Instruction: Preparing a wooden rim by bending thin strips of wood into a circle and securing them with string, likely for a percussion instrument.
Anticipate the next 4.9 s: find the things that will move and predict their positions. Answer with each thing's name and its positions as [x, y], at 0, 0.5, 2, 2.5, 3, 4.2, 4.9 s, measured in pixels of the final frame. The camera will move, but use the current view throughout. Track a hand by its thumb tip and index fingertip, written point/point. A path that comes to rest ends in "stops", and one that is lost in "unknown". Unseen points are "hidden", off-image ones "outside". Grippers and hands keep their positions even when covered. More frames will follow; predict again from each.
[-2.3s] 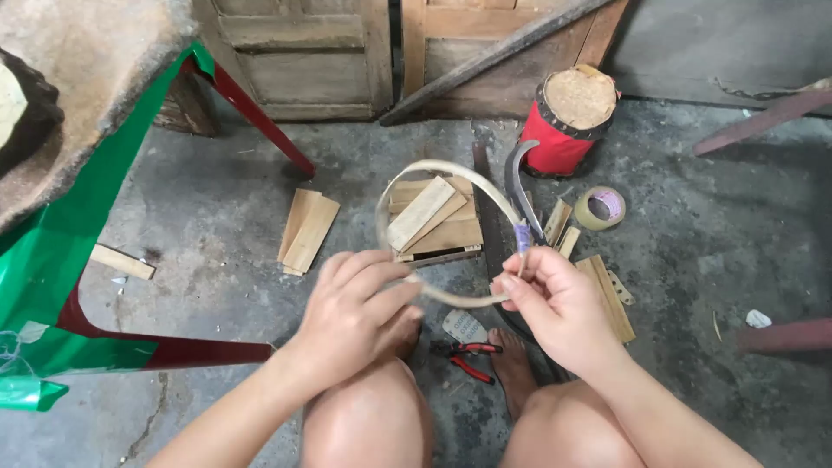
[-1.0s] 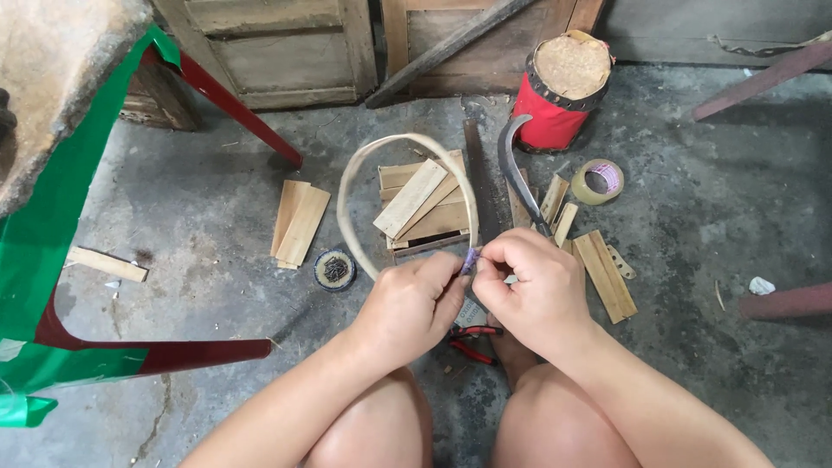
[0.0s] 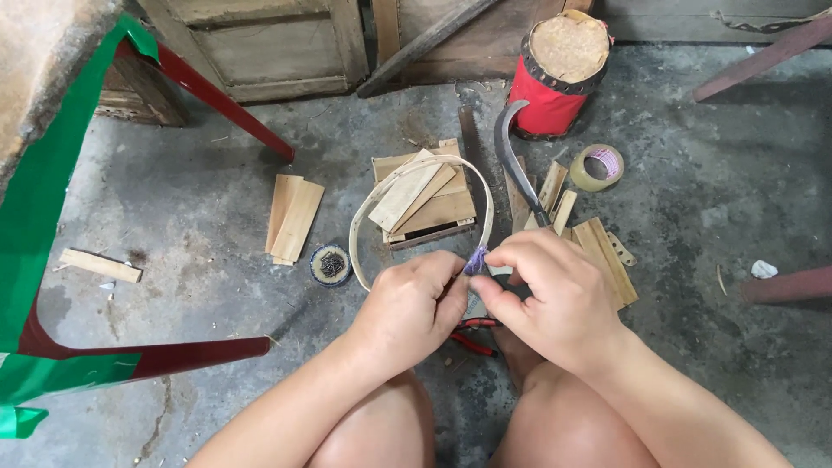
thin wooden strip hoop: [421, 226] [434, 245] [408, 191] [407, 190] [403, 190] [399, 185] [399, 207]
short purple string: [476, 260] [476, 266] [481, 240] [483, 241] [481, 237] [477, 241] [466, 246]
left hand: [467, 279]/[461, 282] [464, 281]/[462, 281] [468, 260]/[474, 248] [465, 260]/[476, 246] [465, 259]/[473, 243] [458, 263]/[468, 247] [453, 259]/[453, 257]
right hand: [475, 278]/[486, 261] [493, 259]/[493, 267] [486, 259]/[486, 255] [493, 259]/[488, 261] [489, 259]/[483, 260] [488, 259]/[479, 262] [505, 253]/[497, 243]

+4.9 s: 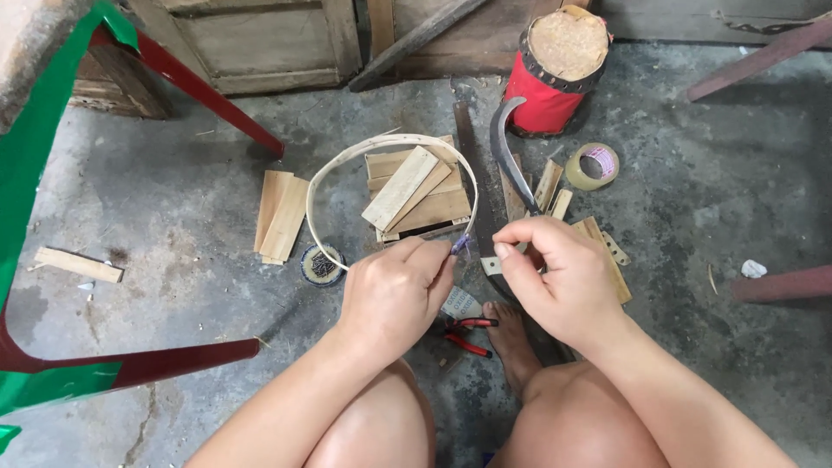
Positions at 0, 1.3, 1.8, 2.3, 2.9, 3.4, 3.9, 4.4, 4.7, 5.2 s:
thin wooden strip hoop: [391, 205] [412, 229] [383, 216] [389, 219] [396, 212] [380, 202] [437, 227] [367, 191] [368, 186] [408, 217]
short purple string: [460, 244] [468, 261] [463, 247] [466, 247] [457, 244] [458, 243] [466, 253] [448, 234] [460, 237] [462, 246]
left hand: [447, 259]/[447, 256] [456, 269]/[460, 259] [450, 262]/[452, 244] [453, 260]/[456, 244] [450, 259]/[454, 244] [450, 252]/[447, 240] [457, 263]/[468, 261] [441, 244]/[439, 232] [446, 247]/[443, 231] [458, 258]/[453, 248]
right hand: [500, 251]/[492, 242] [484, 256]/[480, 267] [478, 249]/[471, 254] [484, 244]/[476, 242] [481, 247]/[474, 250] [475, 238]/[468, 247] [486, 249]/[484, 250] [478, 244]/[471, 246] [469, 237]/[468, 241] [485, 243]/[475, 254]

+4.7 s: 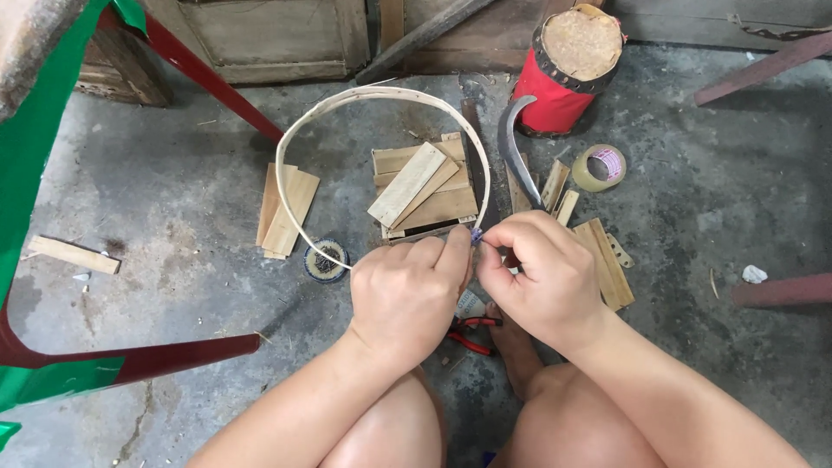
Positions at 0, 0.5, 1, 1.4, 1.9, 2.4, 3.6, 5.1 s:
thin wooden strip hoop: [383, 179] [423, 213] [382, 173] [408, 186] [457, 236] [425, 201] [430, 286] [370, 292]
short purple string: [476, 235] [477, 244] [475, 229] [476, 227] [443, 236] [431, 226] [428, 270] [409, 245]
left hand: [461, 245]/[458, 229] [473, 257]/[467, 246] [462, 239]/[460, 230] [465, 243]/[466, 225] [427, 235]/[449, 248] [420, 242]/[442, 235] [409, 267]/[417, 260] [374, 260]/[380, 273]
right hand: [485, 235]/[484, 240] [501, 243]/[491, 253] [492, 233]/[488, 232] [499, 227]/[488, 230] [511, 192]/[503, 196] [440, 217]/[435, 215] [457, 278]/[459, 270] [499, 225]/[479, 217]

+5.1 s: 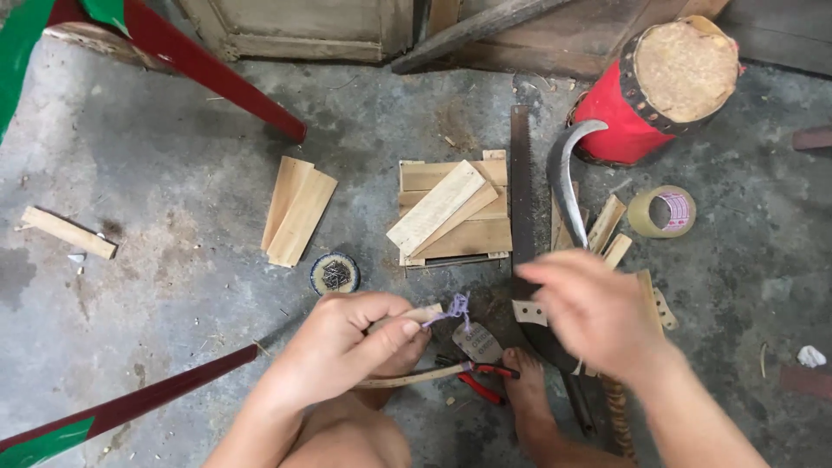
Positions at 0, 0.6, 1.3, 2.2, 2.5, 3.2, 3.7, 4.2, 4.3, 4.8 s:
thin wooden strip hoop: [403, 364] [418, 319] [458, 352] [490, 303] [500, 308] [515, 295] [509, 311] [494, 289] [489, 282] [534, 253]
short purple string: [455, 309] [575, 236] hidden hidden hidden hidden hidden hidden hidden [560, 271]
left hand: [411, 324]/[416, 338] [247, 260]/[254, 257] [304, 235]/[338, 230] [478, 302]/[481, 303] [461, 282]/[470, 300] [444, 266]/[464, 286] [452, 270]/[466, 290] [445, 267]/[459, 284] [441, 263]/[456, 278] [529, 325]/[518, 320]
right hand: [562, 285]/[540, 270] [593, 259]/[578, 245] [587, 229]/[559, 226] [500, 306]/[535, 314] [502, 298]/[495, 289] [519, 238]/[502, 239] [503, 258]/[489, 257] [518, 231]/[505, 212] [537, 217]/[524, 202] [553, 307]/[539, 296]

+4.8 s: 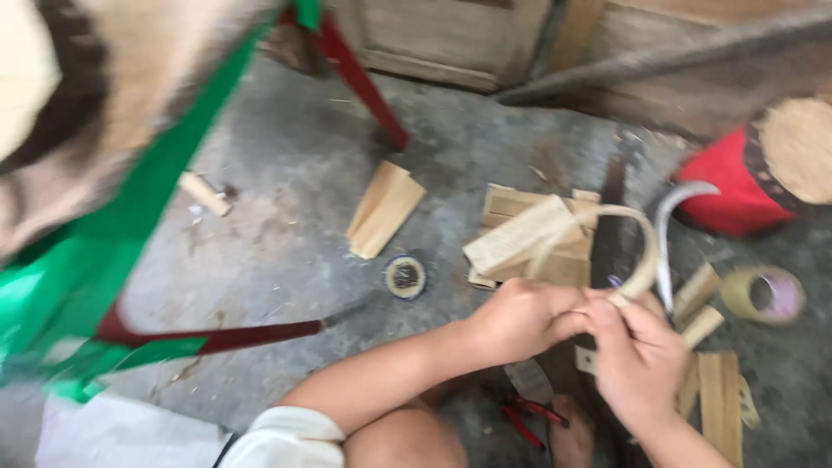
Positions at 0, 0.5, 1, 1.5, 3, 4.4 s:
thin wooden strip hoop: [593, 257] [792, 336] [674, 298] [629, 314] [587, 323] [591, 306]
short purple string: [615, 281] hidden hidden hidden [626, 345] [603, 327]
darker wooden hoop with pink string bundle: hidden [70, 207] [338, 257] [570, 301] hidden hidden
left hand: [581, 320]/[570, 315] [126, 290]/[83, 260] unknown
right hand: [602, 313]/[589, 302] [792, 387]/[781, 379] [687, 377]/[676, 367] [584, 393]/[592, 383] [656, 368]/[626, 377] [613, 348]/[587, 343]

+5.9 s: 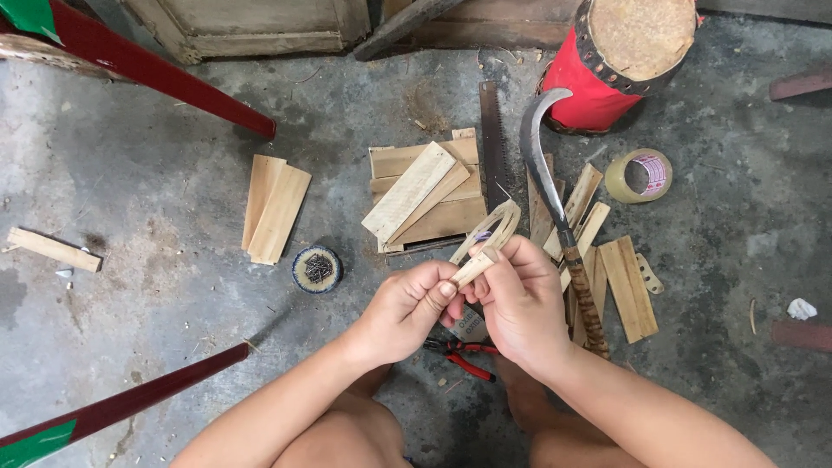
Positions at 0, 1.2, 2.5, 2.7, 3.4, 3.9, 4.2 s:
thin wooden strip hoop: [485, 244] [448, 236] [452, 232] [479, 231] [457, 228] [459, 216] [463, 234]
short purple string: hidden hidden [496, 254] [476, 251] [466, 273] [454, 288] [459, 291]
left hand: [456, 278]/[466, 305] [378, 222]/[389, 240] [397, 231]/[421, 254] [436, 247]/[457, 269] [414, 239]/[437, 262] [418, 252]/[442, 273] [410, 248]/[434, 279]
right hand: [485, 248]/[482, 266] [516, 228]/[496, 224] [500, 253]/[494, 235] [480, 258]/[477, 249] [495, 285]/[495, 271] [475, 298]/[464, 268] [485, 299]/[474, 295]

